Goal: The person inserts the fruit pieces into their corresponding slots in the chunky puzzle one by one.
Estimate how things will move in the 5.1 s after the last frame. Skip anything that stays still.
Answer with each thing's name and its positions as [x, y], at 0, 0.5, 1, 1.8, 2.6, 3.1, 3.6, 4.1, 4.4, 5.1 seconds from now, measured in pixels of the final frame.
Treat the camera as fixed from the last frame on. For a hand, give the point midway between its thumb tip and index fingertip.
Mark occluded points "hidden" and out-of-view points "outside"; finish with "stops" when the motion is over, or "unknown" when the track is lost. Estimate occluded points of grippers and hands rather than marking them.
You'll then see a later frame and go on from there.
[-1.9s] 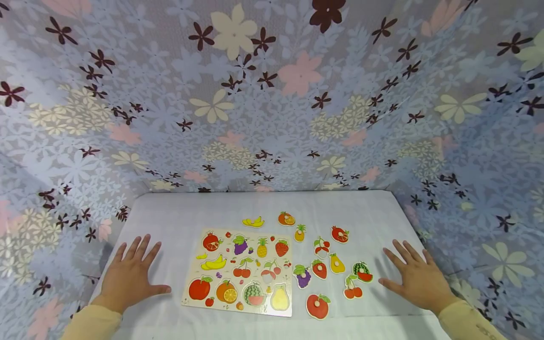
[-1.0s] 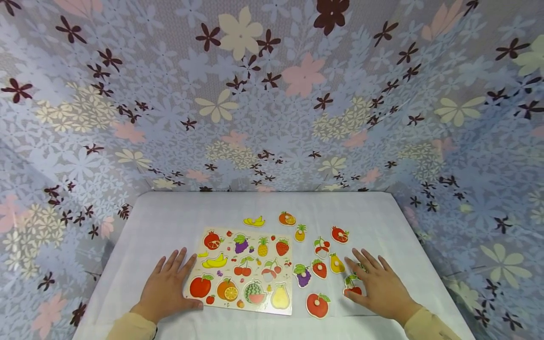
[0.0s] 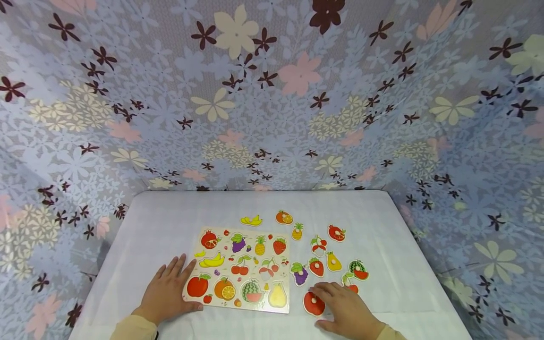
red apple puzzle piece: [314, 303] [314, 303] [312, 303] [303, 295] [260, 272] [222, 275] [205, 280] [198, 285] stops
right hand: [317, 304] [318, 305] [318, 305] [308, 298] [267, 273] [229, 276] [213, 280] [206, 283] stops

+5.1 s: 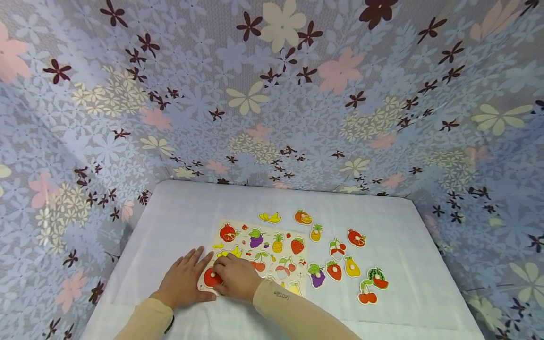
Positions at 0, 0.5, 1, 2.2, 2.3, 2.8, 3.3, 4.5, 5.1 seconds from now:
purple grape puzzle piece: [317, 277] [317, 277] [317, 277] [317, 277] [317, 277] [317, 277] [317, 276] [319, 274] [307, 263]
right hand: [221, 278] [222, 277] [230, 268] [318, 269] [319, 271] [320, 277] [320, 279] [322, 277] [312, 267]

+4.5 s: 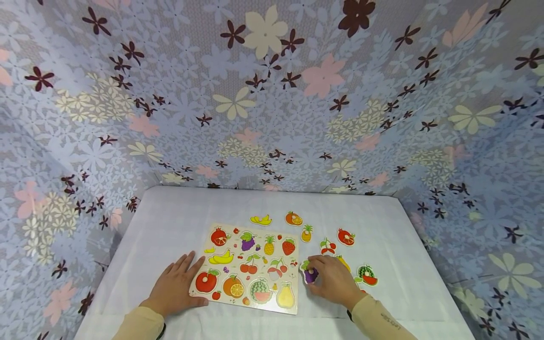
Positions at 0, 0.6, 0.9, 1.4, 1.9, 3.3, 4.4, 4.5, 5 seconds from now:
purple grape puzzle piece: [310, 274] [298, 263] [287, 259] [268, 249] [252, 242] [246, 241] stops
right hand: [313, 277] [303, 267] [292, 261] [273, 251] [258, 244] [251, 242] [307, 257] [315, 260] [327, 271]

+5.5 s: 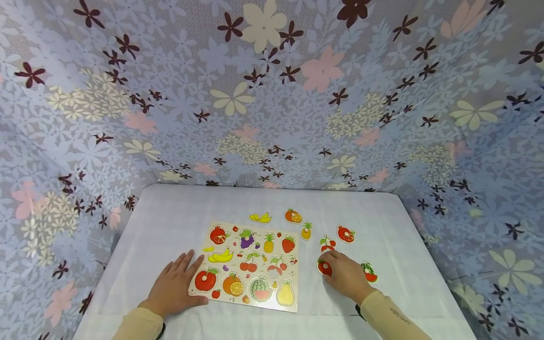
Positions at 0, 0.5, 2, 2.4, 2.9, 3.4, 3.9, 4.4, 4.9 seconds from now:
red strawberry puzzle piece: [325, 267] [325, 267] [323, 268] [323, 268] [321, 268] [309, 258] [293, 246] [288, 245] [287, 244]
right hand: [328, 268] [327, 267] [327, 262] [327, 264] [327, 265] [315, 254] [300, 244] [295, 242] [295, 242]

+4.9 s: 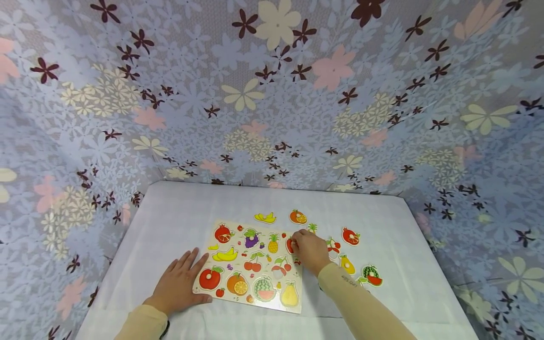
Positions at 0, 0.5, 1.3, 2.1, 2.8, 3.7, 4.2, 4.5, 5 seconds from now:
small red cherries puzzle piece: [333, 246] [333, 246] [333, 246] [333, 246] [332, 246] [332, 246] [328, 248] [319, 250] [298, 257]
right hand: [299, 243] [300, 243] [311, 247] [334, 252] [338, 250] [336, 251] [333, 251] [324, 252] [303, 261]

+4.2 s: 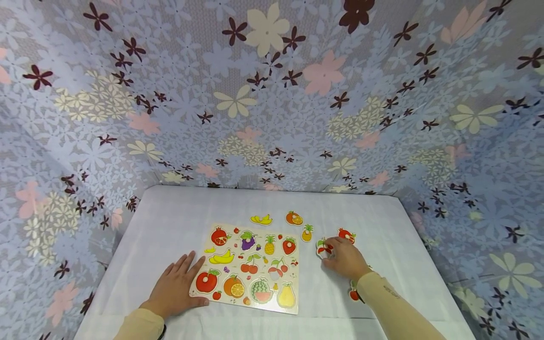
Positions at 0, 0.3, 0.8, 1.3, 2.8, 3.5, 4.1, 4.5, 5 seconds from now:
small red cherries puzzle piece: [324, 248] [315, 250] [293, 259] [281, 266] stops
right hand: [329, 252] [320, 253] [299, 262] [288, 269] [285, 270] [317, 270] [339, 268] [346, 269] [346, 269]

